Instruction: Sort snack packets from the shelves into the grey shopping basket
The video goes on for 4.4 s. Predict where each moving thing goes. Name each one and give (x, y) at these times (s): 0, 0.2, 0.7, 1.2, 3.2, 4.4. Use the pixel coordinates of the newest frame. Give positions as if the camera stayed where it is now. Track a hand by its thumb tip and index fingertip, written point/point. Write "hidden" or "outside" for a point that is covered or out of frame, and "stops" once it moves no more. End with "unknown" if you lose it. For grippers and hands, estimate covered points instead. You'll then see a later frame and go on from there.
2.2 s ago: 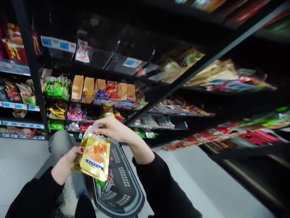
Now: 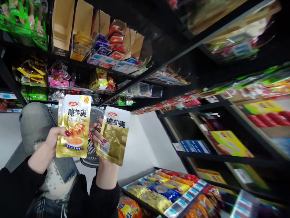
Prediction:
stack of gold and white snack packets: (74, 126) (78, 128) (79, 127) (79, 128) (80, 130) (75, 129)
gold and white snack packet: (114, 136) (109, 133) (97, 126) hidden hidden hidden
gold and white snack packet: (76, 126) (81, 128) (82, 126) (82, 126) (101, 125) hidden
gold and white snack packet: hidden hidden hidden hidden (82, 131) (99, 131)
left hand: (66, 135)/(82, 125) (72, 138)/(85, 128) (74, 136)/(85, 129) (78, 135)/(86, 128) (77, 134)/(86, 130) (79, 125)/(85, 124)

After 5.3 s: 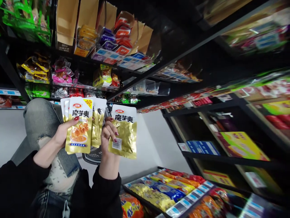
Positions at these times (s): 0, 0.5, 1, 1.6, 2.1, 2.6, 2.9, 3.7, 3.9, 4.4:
stack of gold and white snack packets: (81, 125) (82, 127) (82, 129) (83, 130) (79, 127) (82, 128) (82, 128) (82, 128) (83, 130) (84, 132)
gold and white snack packet: (124, 131) (114, 130) (104, 128) hidden hidden hidden hidden hidden hidden hidden
gold and white snack packet: (80, 125) (82, 129) (81, 131) (83, 131) (96, 130) (135, 139) (121, 131) (107, 127) (103, 126) hidden
left hand: (80, 120)/(87, 118) (80, 124)/(86, 123) (81, 126)/(87, 125) (84, 126)/(90, 122) (85, 123)/(88, 121) (84, 125)/(88, 122) (84, 125)/(87, 122) (81, 123)/(86, 121) (83, 126)/(86, 125) (87, 129)/(91, 123)

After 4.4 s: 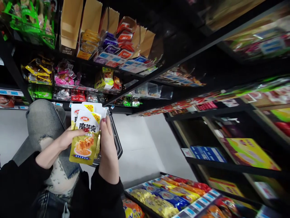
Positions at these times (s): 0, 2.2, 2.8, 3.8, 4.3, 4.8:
stack of gold and white snack packets: (86, 133) (86, 128) (87, 129) (86, 121) (83, 123) (88, 127)
gold and white snack packet: hidden (83, 128) (86, 130) (123, 135) (116, 127) hidden
left hand: (89, 131)/(93, 125) (84, 120)/(88, 118) (88, 123)/(91, 123) (89, 125)/(76, 105) (87, 130)/(87, 120) (91, 134)/(88, 119)
right hand: (101, 119)/(100, 112) (112, 117)/(103, 113) (100, 125)/(108, 112) (114, 126)/(112, 125) (106, 120)/(107, 114) unknown

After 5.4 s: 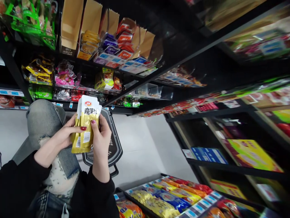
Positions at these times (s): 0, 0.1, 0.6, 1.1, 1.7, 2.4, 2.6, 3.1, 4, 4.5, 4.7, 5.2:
stack of gold and white snack packets: (86, 125) (85, 125) (85, 124) (82, 125) (84, 124) (80, 123) (80, 124) (83, 124) (82, 122) (82, 122) (81, 122) (79, 122)
gold and white snack packet: hidden hidden (93, 123) (98, 122) (131, 133) (93, 123) (99, 130) hidden hidden hidden hidden hidden
gold and white snack packet: hidden hidden hidden hidden (86, 126) (86, 126) (86, 126) (85, 126) (134, 143) (111, 130) (110, 129) (87, 123)
left hand: (87, 127)/(86, 114) (88, 129)/(85, 114) (89, 130)/(82, 115) (89, 129)/(82, 116) (88, 126)/(81, 115) (84, 128)/(80, 114) (86, 129)/(84, 120) (84, 127)/(84, 119) (84, 118)/(83, 117) (85, 119)/(84, 117) stops
right hand: (92, 119)/(93, 113) (93, 120)/(96, 113) (96, 121)/(103, 115) (101, 122)/(107, 123) (120, 126)/(119, 127) (91, 128)/(96, 120) (100, 129)/(103, 125) (98, 122)/(93, 124) (122, 129)/(116, 133) (118, 125)/(114, 129) (123, 126)/(119, 130) (83, 127)/(87, 120)

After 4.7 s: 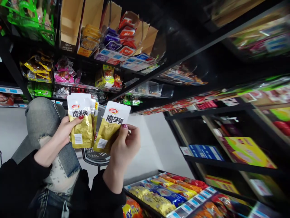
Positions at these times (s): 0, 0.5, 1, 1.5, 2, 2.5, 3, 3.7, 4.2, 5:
gold and white snack packet: (111, 127) (88, 121) (121, 127) (99, 120) hidden hidden hidden hidden hidden hidden
gold and white snack packet: hidden hidden (82, 124) (83, 125) (83, 124) (97, 126) (139, 134) (86, 119) (82, 124) (91, 124)
left hand: (86, 117)/(85, 115) (85, 119)/(84, 117) (84, 119)/(82, 117) (86, 120)/(85, 117) (85, 116)/(84, 117) (87, 117)/(86, 117) (86, 116)/(85, 116) (86, 119)/(85, 117) (87, 123)/(85, 119) (89, 121)/(87, 118)
right hand: (124, 125)/(120, 128) (84, 125)/(88, 118) (124, 124)/(122, 129) (100, 123)/(98, 123) (98, 125)/(101, 129) (103, 125)/(104, 131) (124, 129)/(126, 132) (84, 131)/(83, 124) (82, 126)/(91, 123) (98, 125)/(99, 127)

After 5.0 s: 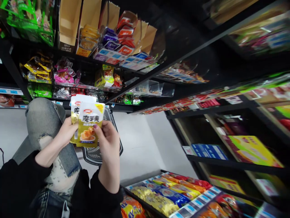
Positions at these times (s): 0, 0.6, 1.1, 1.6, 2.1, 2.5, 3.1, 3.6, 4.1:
stack of gold and white snack packets: (80, 119) (86, 123) (86, 122) (83, 120) (83, 119) (83, 119) (81, 119) (86, 123) (86, 124)
gold and white snack packet: (90, 124) (99, 122) hidden hidden hidden hidden hidden hidden hidden
gold and white snack packet: hidden (84, 123) (85, 123) (130, 126) (145, 133) (116, 121) (89, 126) (105, 130) hidden
right hand: (97, 124)/(98, 127) (101, 122)/(95, 125) (90, 124)/(95, 131) (125, 133)/(126, 142) (127, 133)/(127, 128) (112, 131)/(119, 125) (84, 128)/(94, 123) (105, 123)/(101, 125) (87, 124)/(99, 120)

